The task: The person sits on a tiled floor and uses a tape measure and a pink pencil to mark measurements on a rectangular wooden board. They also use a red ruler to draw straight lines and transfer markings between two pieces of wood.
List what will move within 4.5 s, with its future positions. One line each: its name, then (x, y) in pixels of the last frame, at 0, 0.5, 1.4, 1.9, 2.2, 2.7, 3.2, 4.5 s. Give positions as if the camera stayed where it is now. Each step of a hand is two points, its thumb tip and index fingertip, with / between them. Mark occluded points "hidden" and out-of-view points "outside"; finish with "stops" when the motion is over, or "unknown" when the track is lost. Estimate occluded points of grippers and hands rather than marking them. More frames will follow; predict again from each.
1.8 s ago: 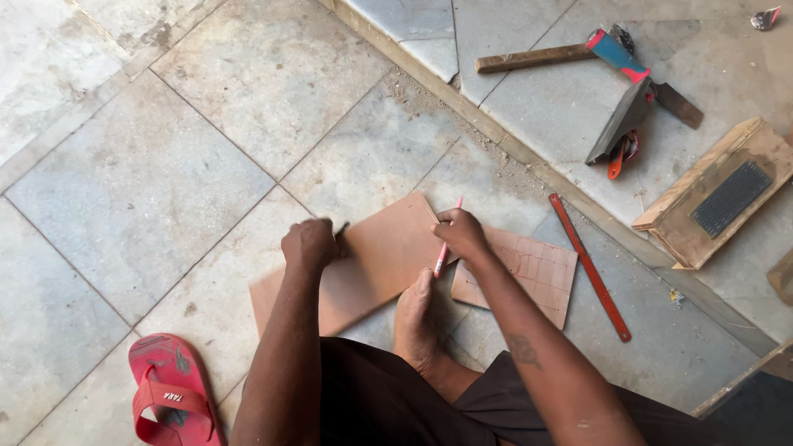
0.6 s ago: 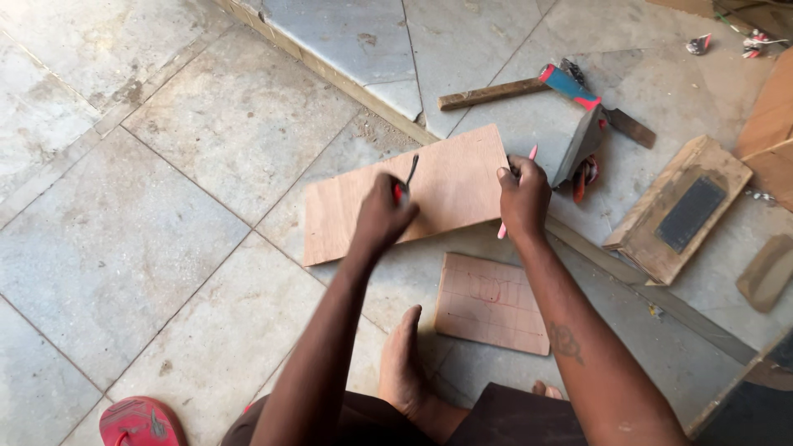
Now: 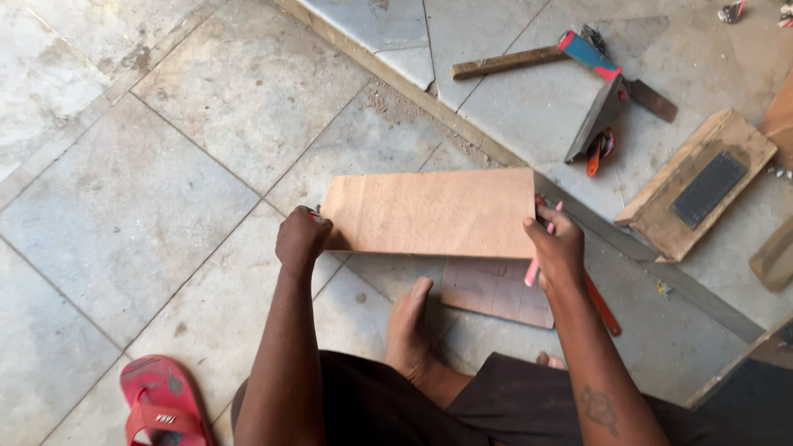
long rectangular plywood board: (428, 214) (347, 228) stops
red tape measure: (317, 221) (408, 235) (418, 201) (423, 204) (391, 204) (350, 204) (343, 202) (341, 207)
pink pen: (543, 244) (532, 254) (529, 236) (521, 247) (495, 238) (467, 208) (474, 191) (448, 184)
left hand: (325, 225)/(312, 219) (424, 251)/(414, 229) (428, 195)/(423, 200) (430, 199)/(427, 201) (400, 202)/(396, 203) (355, 198)/(351, 198) (349, 197)/(343, 196) (347, 202)/(342, 199)
right hand: (525, 222)/(531, 208) (522, 242)/(522, 229) (526, 220)/(527, 213) (529, 242)/(530, 222) (493, 236)/(505, 212) (460, 193)/(464, 191) (452, 182)/(449, 179) (420, 181)/(421, 181)

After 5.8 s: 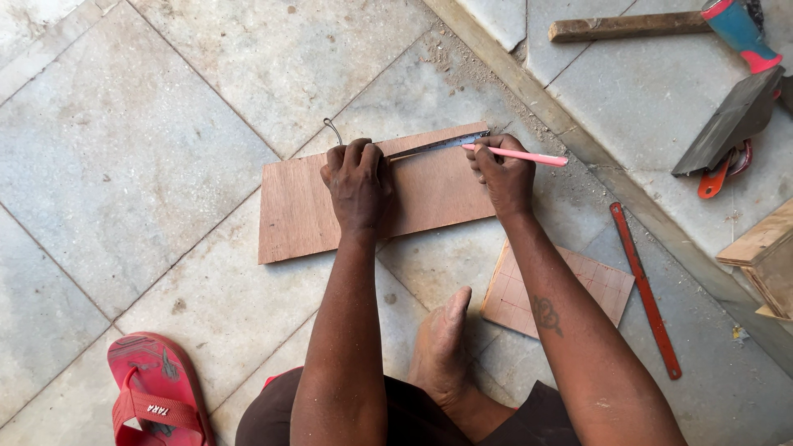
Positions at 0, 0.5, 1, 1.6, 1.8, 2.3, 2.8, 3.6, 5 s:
red tape measure: (375, 164) (375, 163) (375, 162) (381, 179) (380, 204) (389, 212) stops
pink pen: (514, 154) (515, 154) (516, 155) (533, 195) (530, 210) (523, 216) (516, 212) (536, 213) (531, 209)
left hand: (383, 157)/(378, 155) (382, 158)/(378, 154) (382, 158)/(378, 155) (392, 179)/(387, 178) (390, 200)/(386, 198) (392, 213)/(393, 209) (399, 216)/(396, 210) (397, 222)/(389, 212) (400, 225)/(391, 218)
right hand: (478, 146)/(479, 146) (478, 148)/(479, 147) (479, 147)/(478, 147) (512, 178)/(513, 162) (509, 190)/(508, 182) (505, 197)/(508, 187) (502, 194)/(507, 186) (495, 209)/(495, 204) (490, 209)/(490, 209)

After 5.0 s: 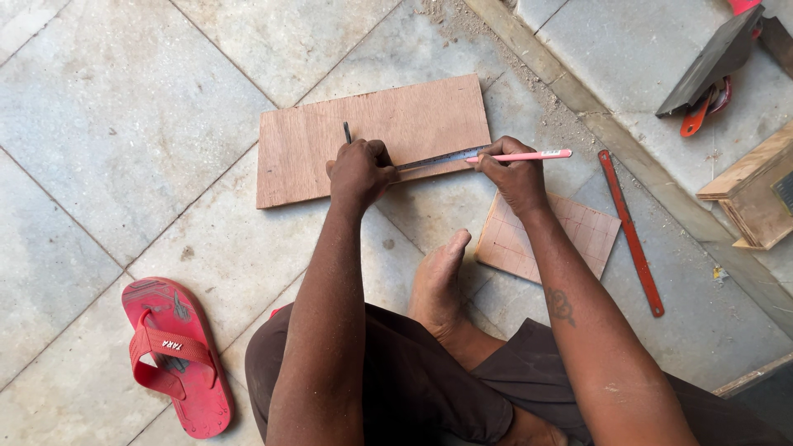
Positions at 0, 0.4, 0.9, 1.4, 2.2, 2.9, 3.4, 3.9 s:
small plywood piece with red markings: (548, 240) (548, 240) (548, 240) (548, 240) (548, 240) (548, 240) (574, 233) (557, 226)
red tape measure: (380, 168) (381, 169) (382, 169) (382, 169) (382, 170) (370, 178) (366, 192) (358, 197)
pink pen: (519, 156) (519, 157) (521, 157) (520, 156) (536, 150) (653, 244) (632, 239) (624, 233)
left hand: (394, 179)/(385, 172) (395, 178)/(386, 172) (395, 177)/(387, 170) (397, 178)/(386, 170) (398, 176)/(388, 168) (376, 148)/(373, 147) (368, 164)/(370, 156) (360, 175)/(362, 159)
right hand: (480, 158)/(481, 159) (476, 160)/(481, 160) (480, 159)/(483, 159) (481, 156)/(483, 158) (494, 146)/(491, 146) (652, 237)/(657, 218) (605, 251)/(634, 204) (589, 252)/(629, 212)

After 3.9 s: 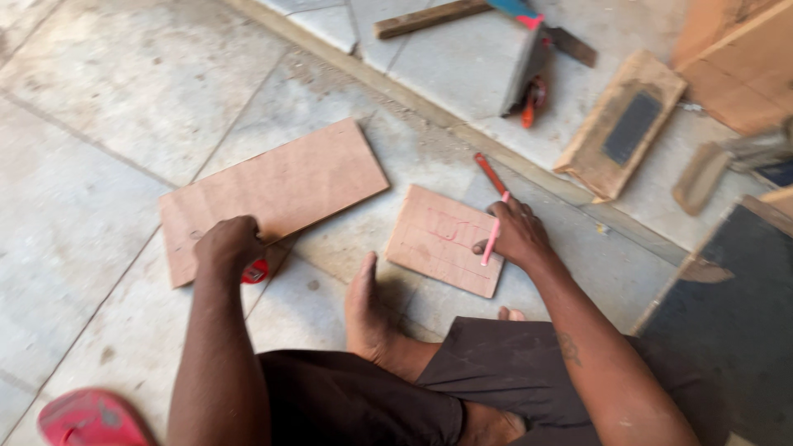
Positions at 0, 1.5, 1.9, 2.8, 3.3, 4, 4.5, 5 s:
small plywood piece with red markings: (447, 242) (431, 243) (408, 266) (408, 266) (408, 266) (426, 218) (423, 204) (301, 185)
pink pen: (494, 229) (466, 237) (459, 232) (498, 219) (468, 224) (473, 216) (477, 200) (379, 233)
red ruler-like hacksaw blade: (513, 206) (513, 206) (513, 206) (497, 211) (476, 220) (458, 228) (443, 233) (443, 233)
left hand: (258, 251)/(257, 237) (385, 223)/(371, 206) (346, 200)/(335, 175) (282, 222)/(233, 158) (291, 219)/(260, 175) (362, 191)/(372, 173) (387, 195)/(381, 171) (248, 164)/(217, 139)
right hand: (475, 254)/(492, 212) (458, 239)/(471, 218) (459, 228)/(462, 210) (504, 218)/(507, 204) (467, 219)/(471, 207) (452, 208)/(453, 197) (458, 191)/(462, 174) (372, 232)/(364, 201)

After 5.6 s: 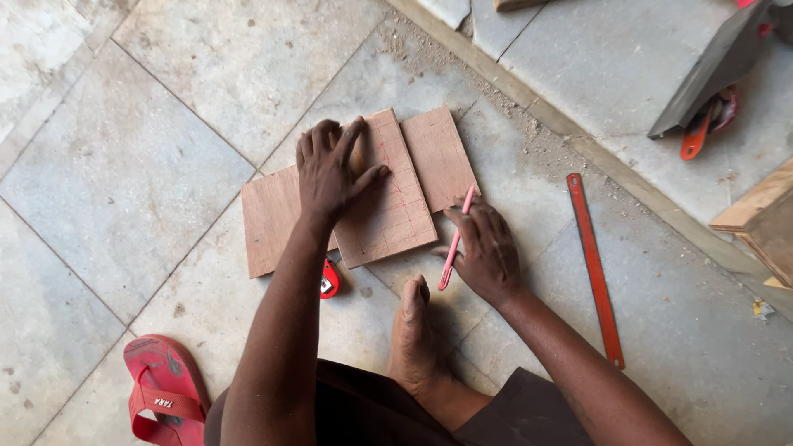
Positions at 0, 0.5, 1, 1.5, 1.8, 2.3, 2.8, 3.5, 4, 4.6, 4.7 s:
left hand: (388, 173)/(358, 120) (399, 169)/(366, 113) (411, 188)/(386, 107) (409, 189)/(386, 109) (408, 192)/(386, 109) (403, 188)/(381, 110) (402, 189)/(379, 114) (403, 191)/(382, 114) (397, 192)/(387, 128) (415, 230)/(392, 135) (415, 229)/(393, 137)
right hand: (435, 251)/(453, 207) (446, 239)/(446, 218) stops

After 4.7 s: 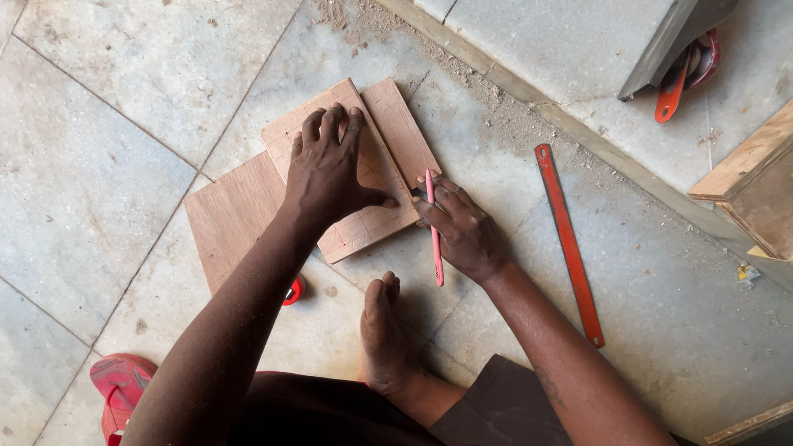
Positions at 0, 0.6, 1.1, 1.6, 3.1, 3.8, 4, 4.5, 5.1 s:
pink pen: (435, 228) (435, 226) (401, 99) (392, 104) (472, 195) (448, 182) (466, 218) (398, 111) (477, 222)
left hand: (390, 212)/(355, 110) (392, 212)/(354, 109) (391, 214)/(349, 112) (390, 214)/(349, 112) (397, 214)/(355, 110) (400, 213)/(356, 109) (400, 211)/(357, 108) (401, 211)/(356, 109) (409, 209)/(363, 103)
right hand: (428, 216)/(419, 202) (427, 215)/(420, 202) (379, 100)/(381, 92) (376, 106)/(366, 98) (436, 201)/(438, 204) (423, 183)/(414, 179) (442, 222)/(433, 220) (380, 114)/(372, 98) (452, 222)/(446, 213)

